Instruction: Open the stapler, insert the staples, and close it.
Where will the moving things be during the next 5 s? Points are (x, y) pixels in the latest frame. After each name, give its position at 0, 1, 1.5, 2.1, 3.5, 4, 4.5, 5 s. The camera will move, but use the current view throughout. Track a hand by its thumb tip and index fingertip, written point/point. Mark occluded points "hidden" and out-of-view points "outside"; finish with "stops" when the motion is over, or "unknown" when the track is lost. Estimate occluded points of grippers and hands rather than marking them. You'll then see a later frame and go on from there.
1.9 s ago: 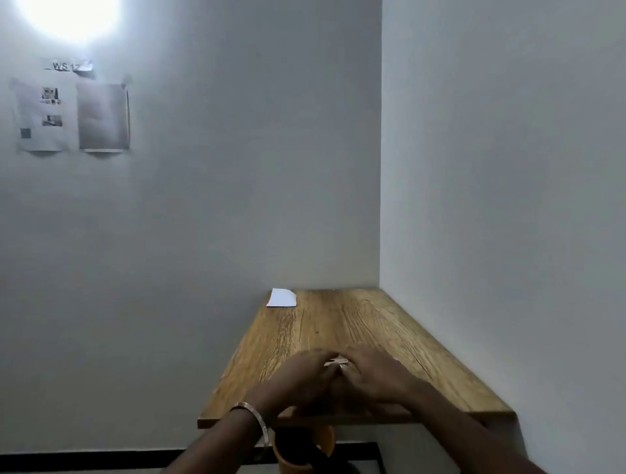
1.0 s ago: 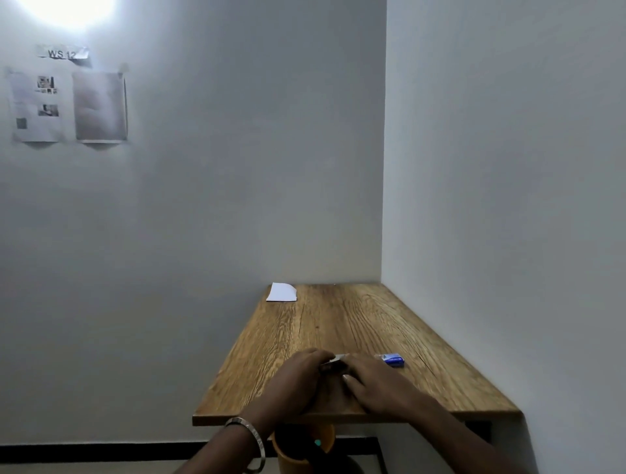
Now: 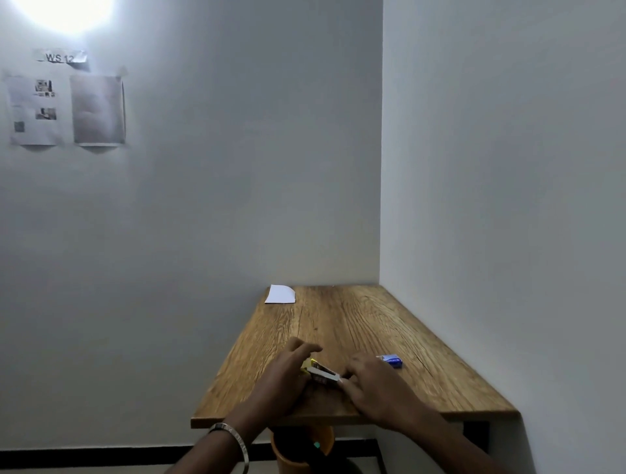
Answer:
yellow and metal stapler: (323, 371) (317, 369) (314, 361) (310, 364) (327, 367) stops
left hand: (308, 370)/(323, 344) (314, 363)/(312, 345) (316, 357)/(325, 352) (305, 348)/(308, 347) (322, 363)/(335, 356) (316, 365)/(337, 357) (321, 367)/(334, 358) (321, 354)/(328, 346)
right hand: (337, 373)/(339, 375) (324, 359)/(326, 357) (322, 346)/(320, 349) (330, 348)/(327, 350) (338, 367)/(333, 366) stops

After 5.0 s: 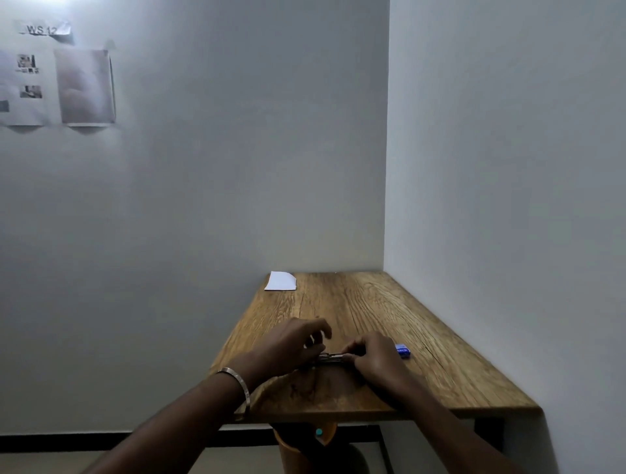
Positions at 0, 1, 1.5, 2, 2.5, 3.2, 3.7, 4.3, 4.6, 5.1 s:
left hand: (323, 344)/(331, 335) (325, 345)/(336, 341) (314, 343)/(324, 342) (306, 358)/(314, 344) (309, 359)/(314, 343) stops
right hand: (346, 355)/(340, 353) (347, 355)/(342, 353) (346, 354)/(343, 351) (345, 353)/(341, 344) (334, 356)/(327, 352) (339, 355)/(335, 352) (339, 356)/(331, 350) (338, 349)/(340, 346) (334, 347)/(336, 346) (338, 337)/(337, 333)

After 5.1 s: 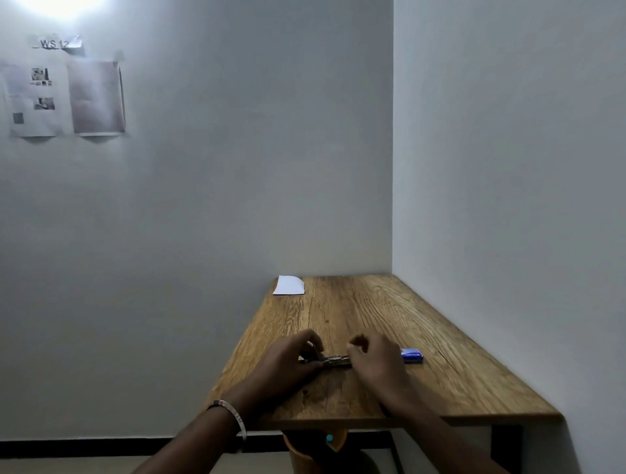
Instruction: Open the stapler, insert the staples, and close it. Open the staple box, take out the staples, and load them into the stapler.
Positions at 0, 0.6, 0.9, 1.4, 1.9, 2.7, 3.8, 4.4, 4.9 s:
yellow and metal stapler: (333, 361) (356, 344) (335, 330) (329, 348) (328, 354) (329, 357) (329, 367) stops
blue staple box: (411, 356) (411, 356) (411, 356) (411, 356) (411, 356) (411, 356) (359, 376) stops
short strip of staples: hidden hidden (355, 352) hidden hidden hidden (411, 347) (411, 347) hidden
left hand: (322, 363)/(324, 349) (338, 353)/(345, 349) (329, 335)/(325, 324) (326, 353)/(323, 343) (325, 359)/(323, 347) (324, 361)/(321, 350) (347, 375)/(345, 363) stops
right hand: (349, 342)/(347, 338) (367, 332)/(341, 333) (356, 324)/(339, 330) (383, 336)/(381, 342) (409, 340)/(400, 344) (398, 334)/(392, 334) (358, 378)/(344, 361) (359, 380)/(350, 356) (379, 381)/(365, 361)

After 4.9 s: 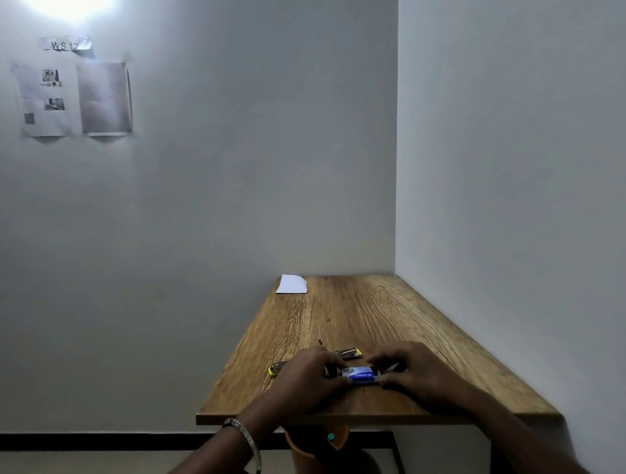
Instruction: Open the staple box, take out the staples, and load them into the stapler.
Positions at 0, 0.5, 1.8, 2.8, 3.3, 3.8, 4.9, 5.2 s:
thin strip of staples: hidden hidden hidden (373, 362) (373, 363) (371, 351) (334, 350) (334, 354)
left hand: (349, 376)/(350, 360) (350, 377)/(349, 361) (350, 377)/(349, 361) (350, 377)/(349, 360) (350, 377)/(349, 361) (329, 346)/(328, 344) (318, 359)/(316, 351) (318, 358)/(317, 351)
right hand: (380, 379)/(366, 359) (381, 372)/(375, 368) (367, 366)/(374, 364) (372, 367)/(367, 359) (372, 363)/(368, 358) (374, 354)/(368, 351) (339, 350)/(333, 345) (339, 354)/(334, 351)

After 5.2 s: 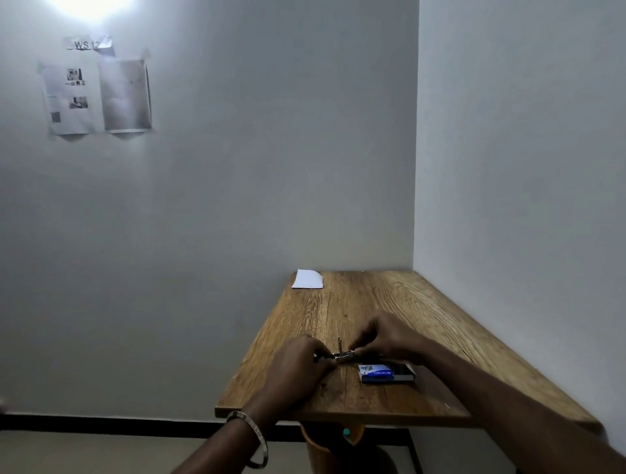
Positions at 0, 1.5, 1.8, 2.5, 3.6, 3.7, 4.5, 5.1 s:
yellow and metal stapler: (339, 357) (342, 358) (340, 357) (333, 358) (364, 338) (363, 336) (375, 324) (381, 322)
left hand: (336, 355)/(334, 348) (336, 355)/(333, 349) (336, 355)/(333, 348) (311, 361)/(307, 352) (367, 337)/(365, 327) (365, 333)/(365, 328) (389, 334)/(385, 333) (383, 337)/(380, 327)
right hand: (356, 351)/(352, 348) (349, 342)/(345, 337) (362, 353)/(356, 351) (370, 354)/(365, 351) (374, 353)/(361, 345) (376, 349)/(365, 343) (387, 304)/(373, 321) (388, 304)/(375, 322)

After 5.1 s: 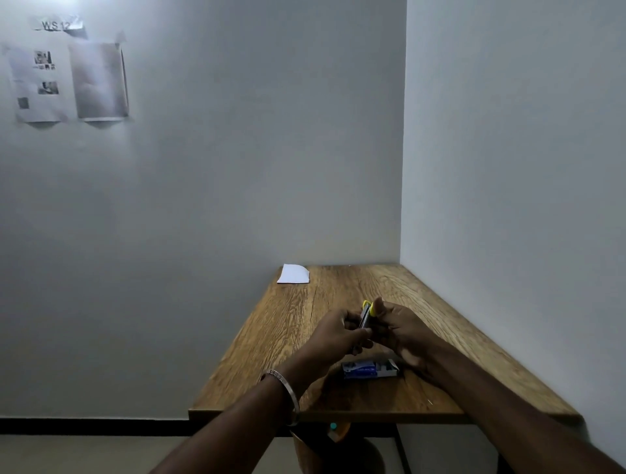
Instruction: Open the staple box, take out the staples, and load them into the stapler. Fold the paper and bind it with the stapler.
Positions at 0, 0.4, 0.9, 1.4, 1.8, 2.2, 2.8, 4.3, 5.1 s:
yellow and metal stapler: (366, 317) (383, 318) (375, 327) (371, 337) (372, 341) (378, 341) (378, 341) (378, 341) hidden
white paper: (293, 275) (293, 275) (293, 275) (293, 275) (293, 275) (293, 275) (293, 275) (292, 300) (294, 322)
left hand: (368, 332)/(365, 322) (354, 311)/(352, 312) (326, 349)/(321, 338) (326, 350)/(321, 339) (313, 337)/(312, 327) (302, 306)/(296, 289) (293, 286)/(285, 267) (285, 314)/(283, 322) (281, 339)/(285, 330)
right hand: (373, 298)/(360, 317) (387, 286)/(367, 302) (358, 337)/(364, 309) (357, 347)/(360, 320) (358, 323)/(359, 318) (332, 297)/(332, 282) (301, 287)/(302, 270) (308, 312)/(315, 323) (313, 343)/(312, 339)

